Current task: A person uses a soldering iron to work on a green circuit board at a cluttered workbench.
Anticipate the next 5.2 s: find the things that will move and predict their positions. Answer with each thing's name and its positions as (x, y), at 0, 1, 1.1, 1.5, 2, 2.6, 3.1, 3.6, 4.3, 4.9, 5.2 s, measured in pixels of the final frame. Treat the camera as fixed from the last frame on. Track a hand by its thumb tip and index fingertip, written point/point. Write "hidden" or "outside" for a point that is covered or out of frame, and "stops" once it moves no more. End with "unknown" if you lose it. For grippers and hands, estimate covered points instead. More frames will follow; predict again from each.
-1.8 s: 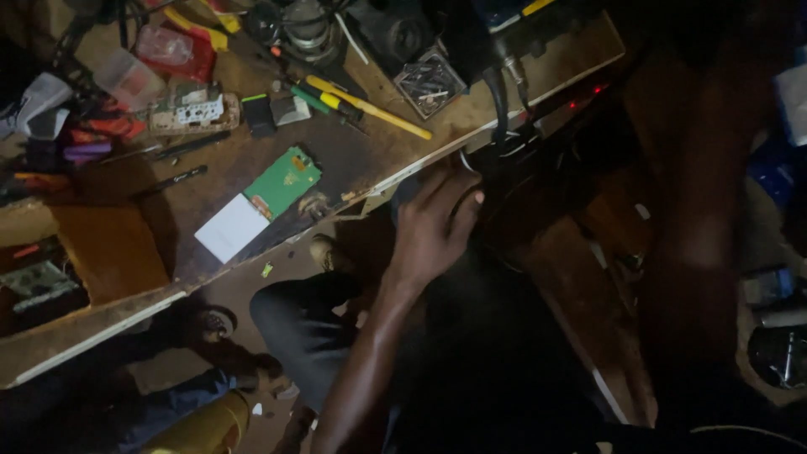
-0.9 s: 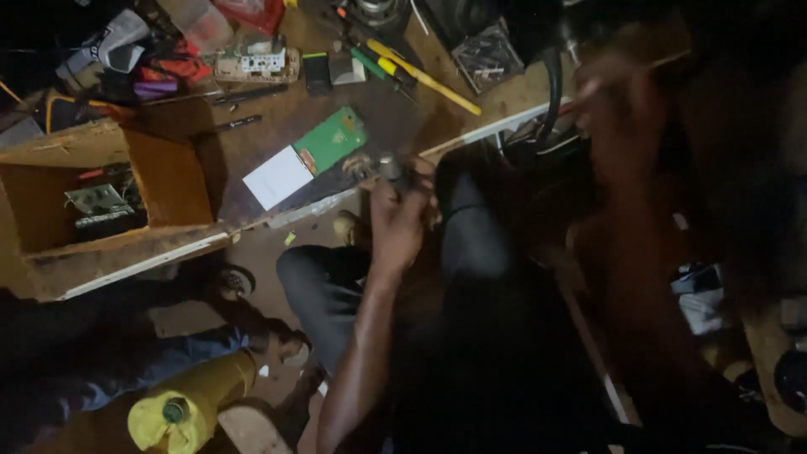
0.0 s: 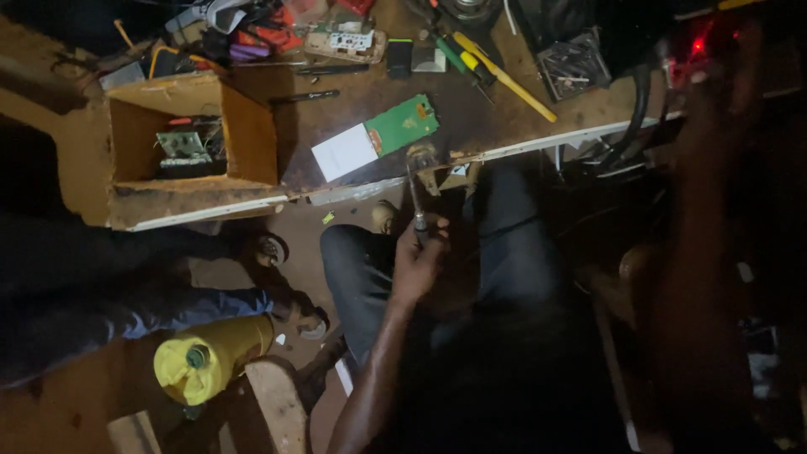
soldering iron with black handle: (420, 221) (383, 219) (383, 218) (391, 223) (393, 222) (414, 227) (555, 202) (687, 216) (668, 211) (660, 209) (657, 208)
green circuit board with white screen: (375, 137) (372, 143) (372, 142) (353, 121) (342, 123) (352, 123) stops
left hand: (440, 237)/(446, 225) (403, 223)/(408, 219) (404, 220)/(408, 220) (411, 227)/(415, 224) (414, 228)/(418, 223) (437, 230)/(440, 225) (570, 219)/(578, 221) (667, 231)/(680, 224) (662, 225)/(659, 213) (661, 222)/(662, 197) (655, 220)/(659, 200)
right hand: (689, 79)/(754, 30) (431, 148)/(396, 102) (430, 152)/(396, 106) (402, 112)/(363, 78) (409, 117)/(370, 86) (456, 222)/(448, 213) (574, 198)/(580, 182) outside (793, 232)/outside (797, 238)/outside (774, 219)/outside

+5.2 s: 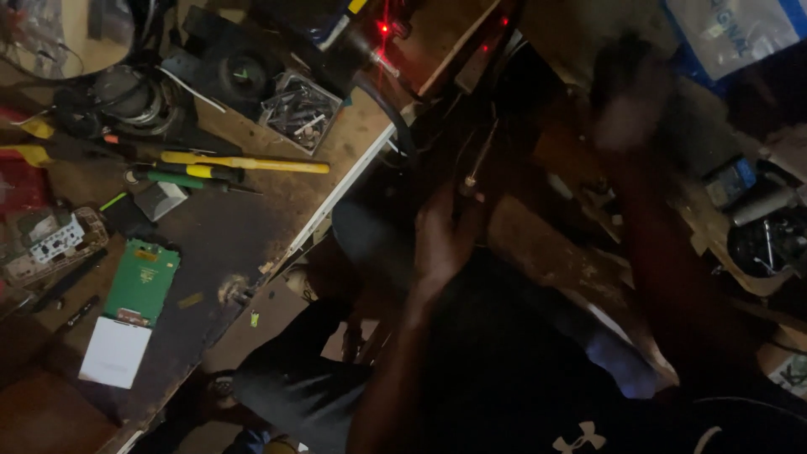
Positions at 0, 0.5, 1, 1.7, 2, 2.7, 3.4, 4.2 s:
soldering iron with black handle: (470, 183) (420, 223) (301, 360) (448, 228) (459, 218) (412, 269) (299, 355) (306, 326)
small metal blade: hidden hidden (352, 248) hidden hidden hidden hidden (233, 287)
left hand: (476, 197)/(468, 173) (436, 227)/(437, 226) (327, 356)/(334, 343) (455, 241)/(445, 230) (469, 228)/(466, 221) (433, 271)/(436, 265) (319, 354)/(327, 351) (324, 339)/(328, 324)
right hand: (577, 90)/(636, 49) (534, 117)/(540, 99) (359, 263)/(358, 246) (531, 170)/(535, 162) (656, 96)/(658, 85) (602, 115)/(633, 90) (322, 302)/(323, 291) (226, 283)/(220, 279)

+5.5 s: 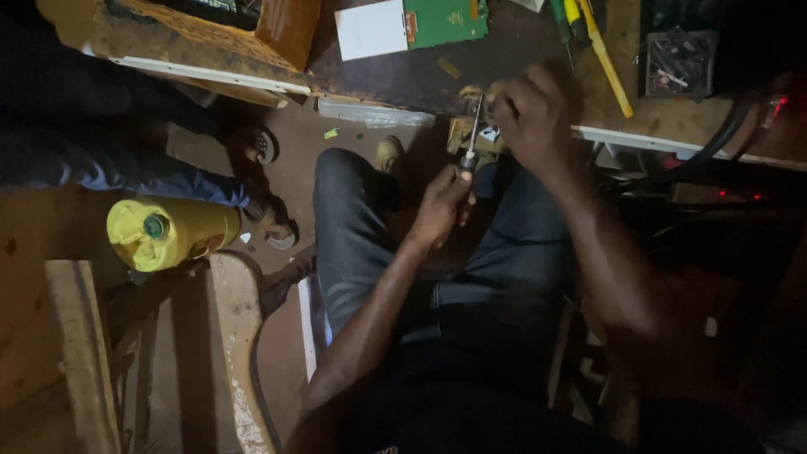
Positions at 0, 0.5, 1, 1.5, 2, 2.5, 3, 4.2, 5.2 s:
left hand: (468, 170)/(466, 188) (478, 172)/(469, 185) (479, 170)/(472, 181) (477, 172)/(474, 183) (467, 169)/(480, 181) (461, 167)/(483, 179) (476, 170)/(471, 182) (470, 172)/(476, 183) (464, 173)/(476, 176)

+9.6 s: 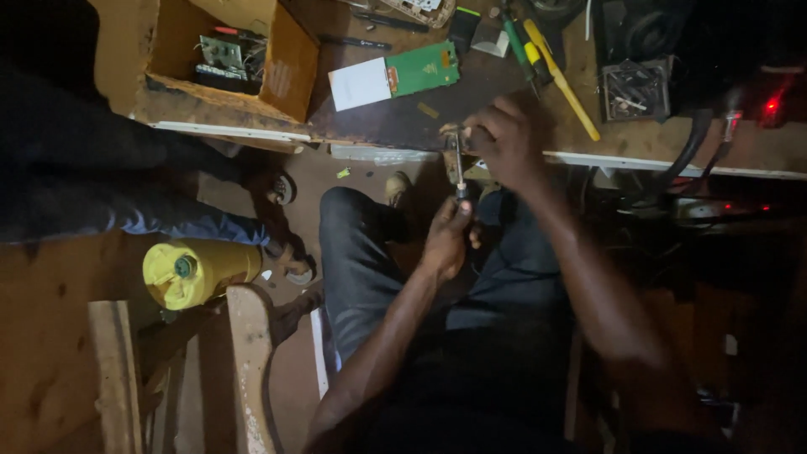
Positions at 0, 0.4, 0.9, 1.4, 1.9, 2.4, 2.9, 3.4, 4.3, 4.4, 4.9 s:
left hand: (469, 202)/(470, 207) (466, 203)/(473, 207) (477, 203)/(472, 205) (480, 202)/(474, 205) (481, 201)/(475, 207) stops

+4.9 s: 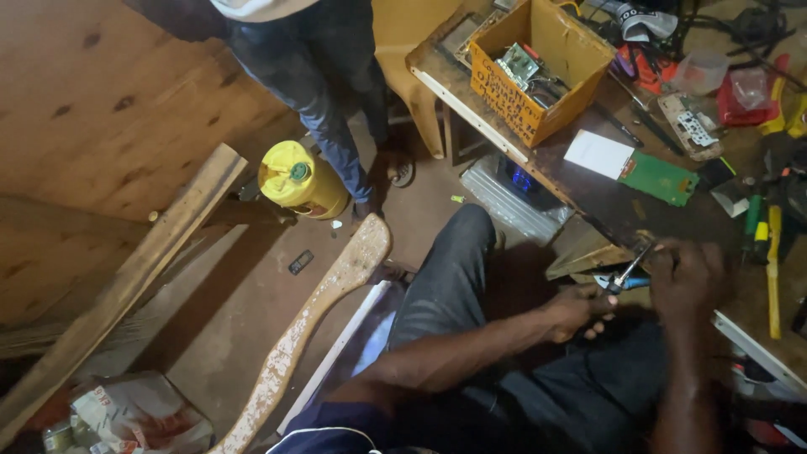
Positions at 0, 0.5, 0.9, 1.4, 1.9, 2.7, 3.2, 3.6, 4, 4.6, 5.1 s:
left hand: (618, 300)/(612, 303) (609, 305)/(606, 304) (612, 300)/(609, 301) (610, 300)/(608, 302) (608, 299)/(612, 303) (609, 297)/(611, 304) (608, 300)/(609, 304) (609, 299)/(607, 304) (608, 298)/(604, 303) (601, 297)/(604, 304) (595, 293)/(606, 306)

